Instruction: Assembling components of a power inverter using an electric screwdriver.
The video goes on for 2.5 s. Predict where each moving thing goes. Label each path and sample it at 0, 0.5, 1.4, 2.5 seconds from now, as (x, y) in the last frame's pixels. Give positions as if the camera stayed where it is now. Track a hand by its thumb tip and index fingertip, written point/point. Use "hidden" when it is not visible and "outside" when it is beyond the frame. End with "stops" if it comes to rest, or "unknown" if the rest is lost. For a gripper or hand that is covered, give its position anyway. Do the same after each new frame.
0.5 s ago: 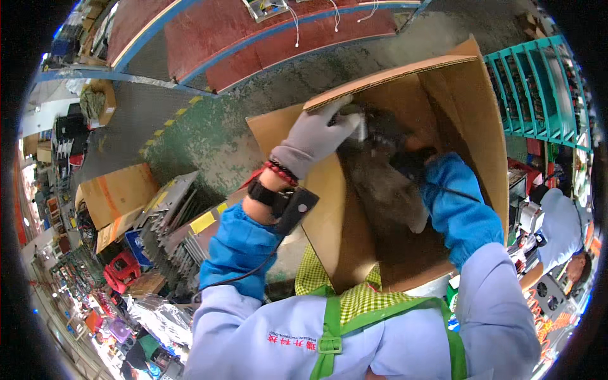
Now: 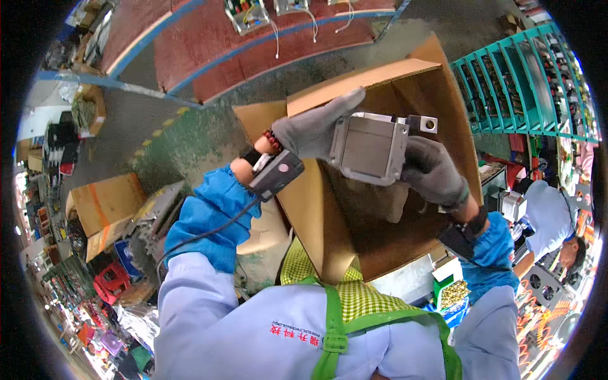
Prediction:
grey metal transformer block with bracket: (371, 148) (516, 332) (491, 239) (498, 267)
left hand: (365, 98)/(375, 130) (488, 305)/(501, 243) (483, 224)/(481, 203) (469, 235)/(489, 209)
right hand: (396, 172)/(387, 148) (516, 285)/(519, 271) (432, 314)/(438, 306) (418, 277)/(449, 257)

